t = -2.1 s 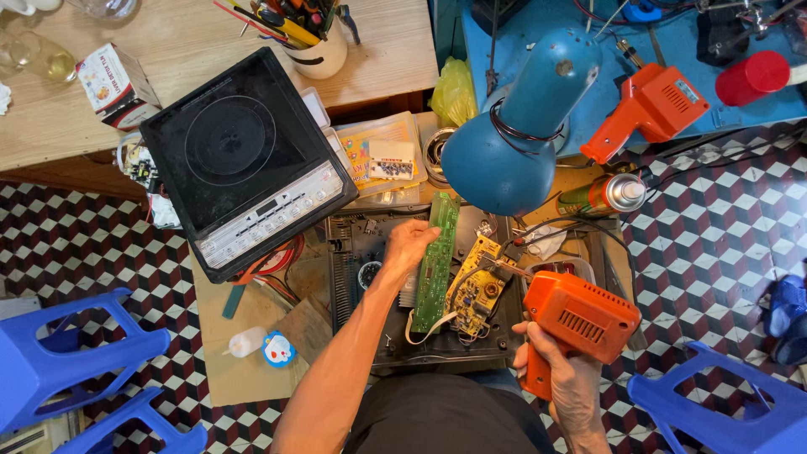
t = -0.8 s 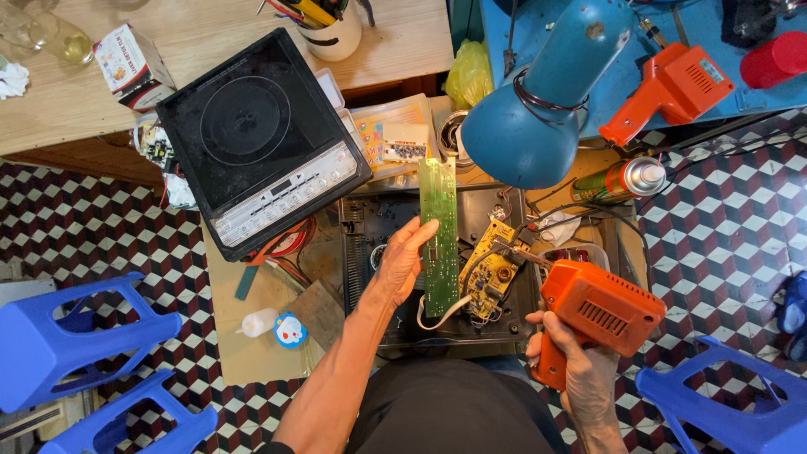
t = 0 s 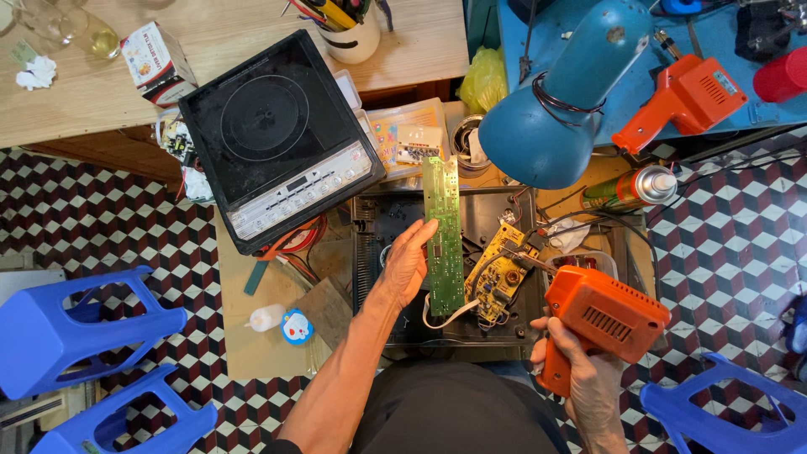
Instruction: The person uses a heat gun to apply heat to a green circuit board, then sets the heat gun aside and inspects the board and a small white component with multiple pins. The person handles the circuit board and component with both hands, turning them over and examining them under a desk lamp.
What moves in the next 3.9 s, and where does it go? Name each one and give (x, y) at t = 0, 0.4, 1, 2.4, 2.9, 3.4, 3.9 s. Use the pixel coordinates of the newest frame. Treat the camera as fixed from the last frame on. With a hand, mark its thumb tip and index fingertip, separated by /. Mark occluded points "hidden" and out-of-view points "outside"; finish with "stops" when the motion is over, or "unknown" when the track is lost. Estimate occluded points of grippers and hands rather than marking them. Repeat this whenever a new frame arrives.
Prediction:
orange soldering gun: (601, 315) (605, 317) (618, 327) (613, 315) stops
left hand: (433, 224)/(425, 220) (442, 228)/(450, 230) (439, 216)/(440, 218) (417, 200)/(438, 203) stops
right hand: (555, 324)/(558, 304) (559, 324)/(561, 305) (571, 331)/(572, 314) (567, 319)/(578, 298) (565, 319)/(576, 299) (566, 321)/(574, 302) (565, 324)/(571, 306)

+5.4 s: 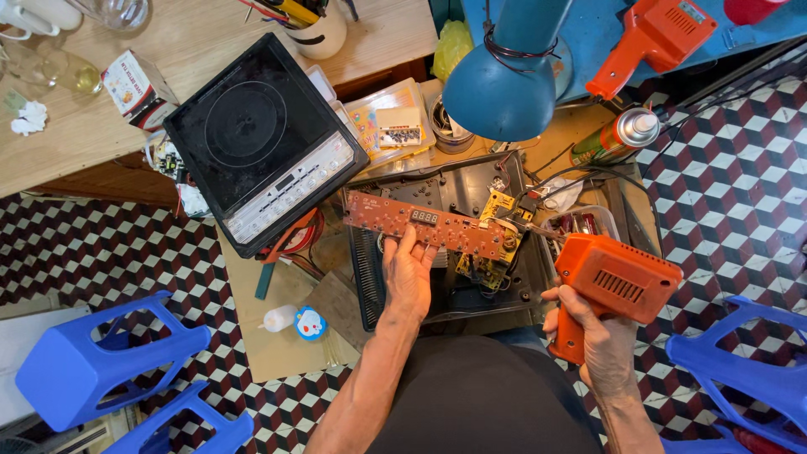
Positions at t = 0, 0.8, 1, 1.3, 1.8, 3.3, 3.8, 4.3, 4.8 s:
orange soldering gun: (613, 281) (616, 289) (616, 290) (618, 300) (621, 291) (595, 254) (563, 219) (561, 222) (558, 224)
long green circuit board with brown display side: (424, 226) (426, 233) (426, 234) (431, 239) (434, 226) (448, 244) (450, 246) (449, 251) (451, 255)
left hand: (409, 229)/(406, 224) (410, 241)/(407, 234) (412, 239)/(408, 236) (412, 245)/(408, 233) (379, 209)/(408, 203) (425, 188)/(473, 201) (427, 190)/(470, 203) (425, 196)/(471, 212) (424, 199)/(470, 216)
right hand: (566, 294)/(568, 275) (568, 301)/(568, 285) (568, 302)/(568, 286) (569, 308)/(575, 286) (572, 297)/(574, 283) (548, 269)/(548, 263) (526, 236)/(527, 229) (526, 240)/(525, 234) (524, 244)/(523, 243)

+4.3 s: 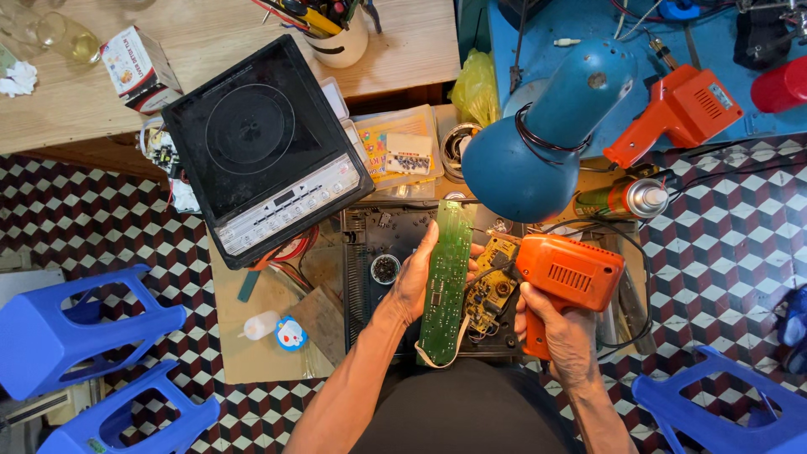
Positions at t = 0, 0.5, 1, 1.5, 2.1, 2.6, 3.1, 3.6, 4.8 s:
orange soldering gun: (566, 276) (563, 278) (557, 276) (550, 263) stops
left hand: (429, 223)/(474, 244) (427, 226)/(473, 249) (413, 232)/(460, 253) (418, 227)/(459, 236) stops
right hand: (528, 290)/(527, 280) (526, 293)/(524, 288) (518, 294)/(518, 288) (513, 281)/(513, 274) stops

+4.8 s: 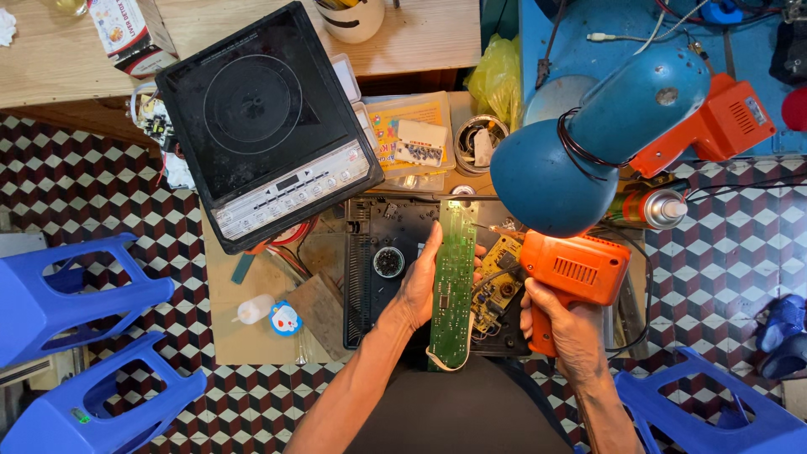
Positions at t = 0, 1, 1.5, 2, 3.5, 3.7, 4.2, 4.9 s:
orange soldering gun: (572, 272) (571, 272) (574, 273) (574, 273) (574, 288) (571, 287) (502, 271) (445, 257)
long green circuit board with brown display side: (454, 285) (454, 285) (455, 283) (454, 284) (451, 285) (450, 286) (380, 323) (377, 333)
left hand: (433, 224)/(474, 239) (433, 223)/(476, 242) (437, 221)/(483, 248) (434, 221)/(480, 245) (429, 227)/(471, 243) (428, 229)/(468, 240) (328, 287)/(366, 273) (320, 311)/(358, 291)
right hand: (531, 285)/(529, 282) (532, 285)/(529, 279) (534, 285)/(532, 281) (532, 283)/(528, 289) (535, 302)/(531, 295) (531, 303)/(529, 292) (475, 295)/(479, 297) (426, 284)/(438, 296)

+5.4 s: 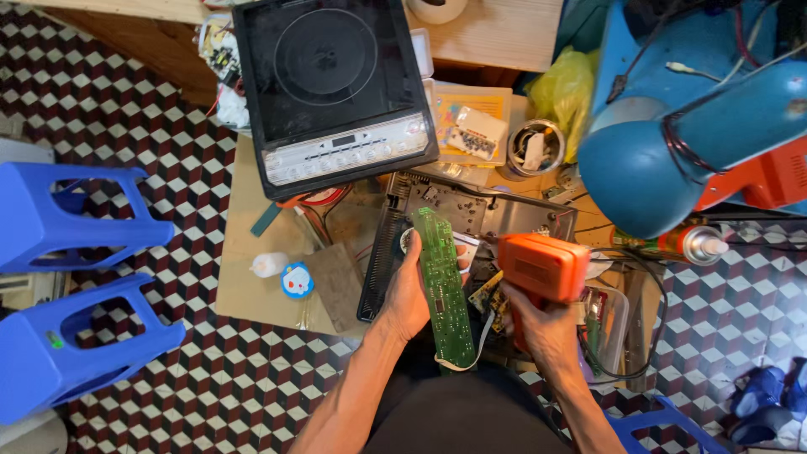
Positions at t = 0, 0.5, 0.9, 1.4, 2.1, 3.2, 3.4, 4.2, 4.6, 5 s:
orange soldering gun: (541, 271) (635, 317) (644, 312) (635, 315) (632, 306) stops
long green circuit board with brown display side: (444, 290) (504, 287) (509, 285) stops
left hand: (411, 233)/(453, 240) (497, 222)/(534, 253) (505, 218)/(540, 251) (501, 221)/(538, 250) (502, 218)/(535, 241) (505, 219)/(533, 242) (505, 219)/(533, 240) (505, 220)/(534, 246) stops
right hand: (508, 287)/(517, 276) (591, 321)/(586, 317) (598, 316)/(592, 308) (592, 320)/(588, 310) (586, 312)/(583, 307) stops

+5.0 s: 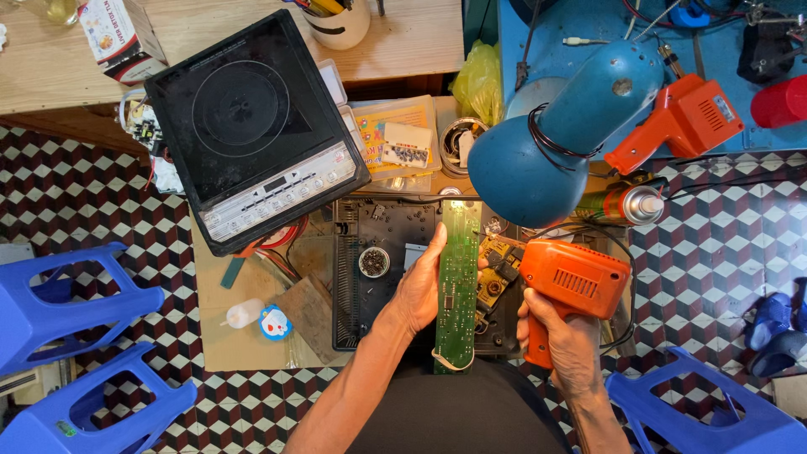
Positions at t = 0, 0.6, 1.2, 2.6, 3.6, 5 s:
orange soldering gun: (572, 282) (572, 282) (575, 283) (591, 324) (617, 400) (609, 415)
long green circuit board with brown display side: (458, 286) (459, 285) (458, 286) (400, 299) (391, 270) (418, 257)
left hand: (439, 227)/(475, 248) (440, 226)/(475, 246) (441, 226)/(476, 244) (360, 247)/(399, 245) (370, 222)/(383, 219) (459, 305)/(461, 292)
right hand: (531, 297)/(528, 291) (532, 296)/(530, 289) (535, 298)/(533, 289) (549, 335)/(547, 329) (573, 395)/(569, 378) (547, 404)/(552, 389)

